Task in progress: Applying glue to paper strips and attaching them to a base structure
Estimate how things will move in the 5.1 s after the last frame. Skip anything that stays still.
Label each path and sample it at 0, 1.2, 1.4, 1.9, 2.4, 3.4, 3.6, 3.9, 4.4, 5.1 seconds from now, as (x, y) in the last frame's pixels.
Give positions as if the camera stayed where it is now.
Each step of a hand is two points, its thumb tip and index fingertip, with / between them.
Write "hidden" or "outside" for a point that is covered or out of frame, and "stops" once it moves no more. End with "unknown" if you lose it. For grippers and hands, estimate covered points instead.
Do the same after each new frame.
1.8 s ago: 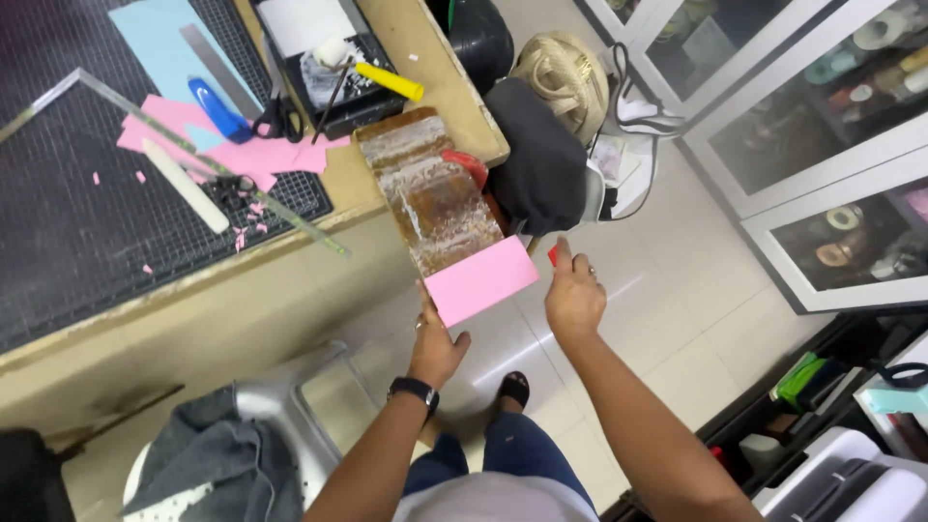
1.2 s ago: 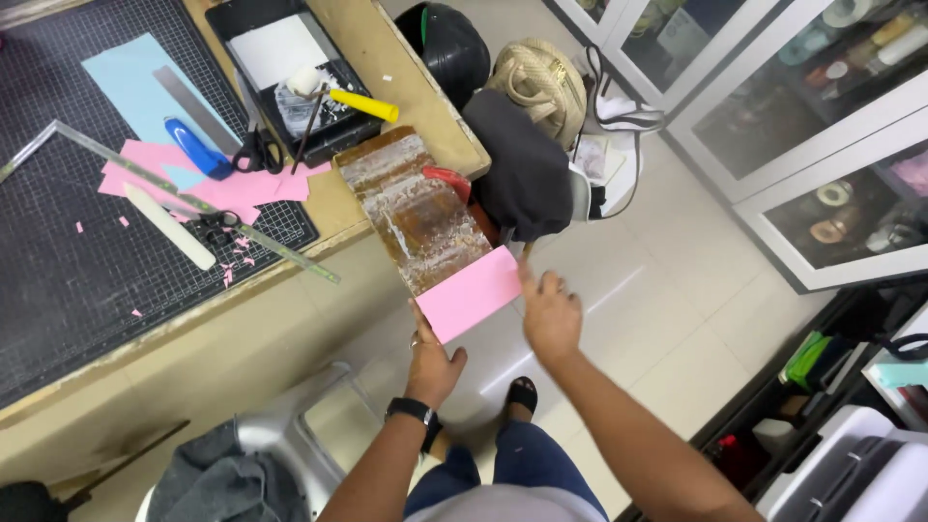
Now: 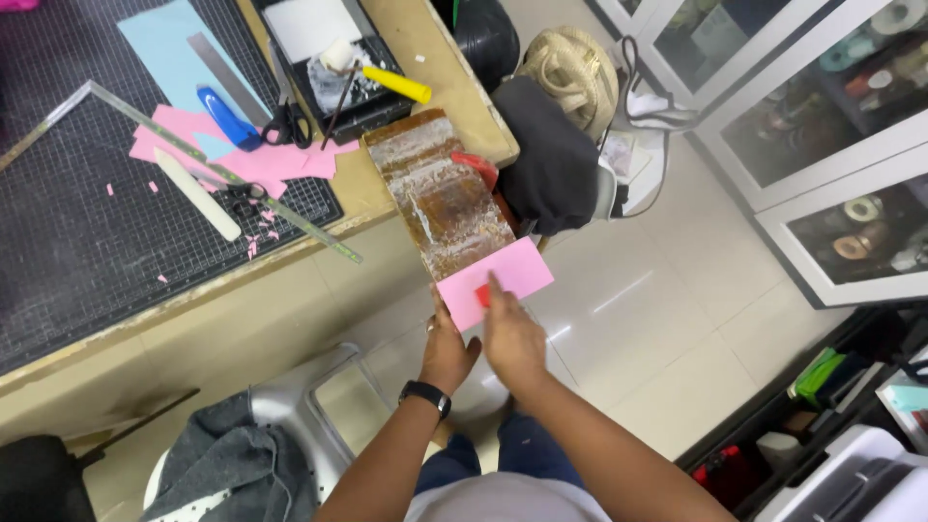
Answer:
small red scraper: (484, 296) (526, 269) (533, 277) (510, 277) (452, 306) (530, 269) (460, 308) (522, 266) (512, 287) (522, 271)
left hand: (478, 344)/(430, 290) (495, 324)/(425, 285) (503, 317)/(437, 287) (506, 314)/(440, 288) (493, 321)/(431, 290) (486, 324)/(437, 295) (478, 325)/(444, 303) (483, 326)/(442, 304) (482, 325)/(446, 304) (491, 327)/(454, 309)
right hand: (491, 316)/(491, 276) (537, 273)/(532, 265) (544, 280)/(538, 272) (521, 280)/(515, 271) (469, 308)/(463, 300) (537, 284)/(536, 255) (474, 325)/(469, 295) (536, 286)/(535, 262) (524, 301)/(518, 283) (533, 274)/(526, 264)

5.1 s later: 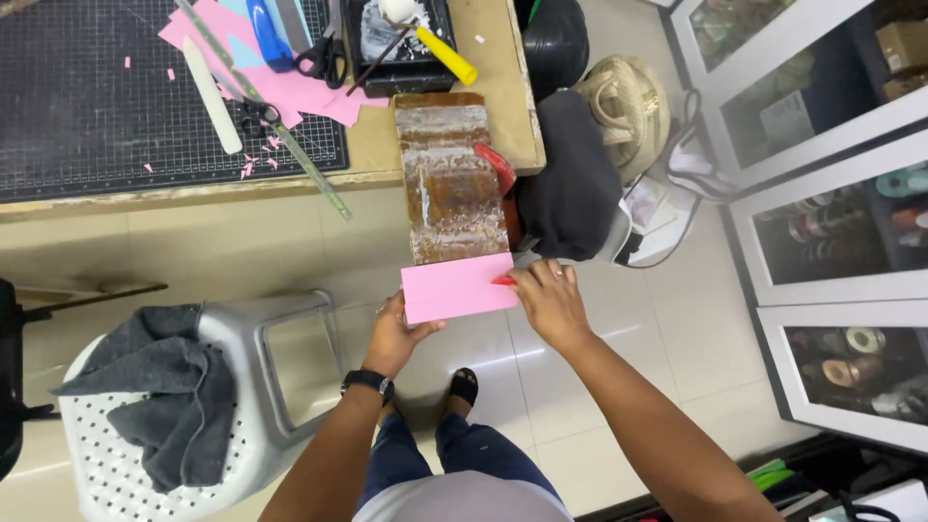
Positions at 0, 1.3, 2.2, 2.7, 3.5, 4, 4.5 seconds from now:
pink paper-covered box: (460, 289) (455, 287) (472, 285) (470, 283) (481, 284) (471, 285) (494, 340)
small red scraper: (503, 281) (467, 285) (459, 299) (476, 294) (439, 294) (511, 292) (602, 330)
left hand: (453, 325)/(425, 296) (459, 320)/(415, 288) (454, 319)/(422, 281) (450, 318)/(418, 281) (452, 318)/(425, 283) (457, 320)/(419, 282) (459, 384)/(456, 368)
right hand: (512, 288)/(509, 276) (476, 294)/(473, 282) (455, 317)/(464, 304) (470, 310)/(483, 304) (437, 314)/(447, 298) (512, 304)/(523, 298) (595, 326)/(609, 317)

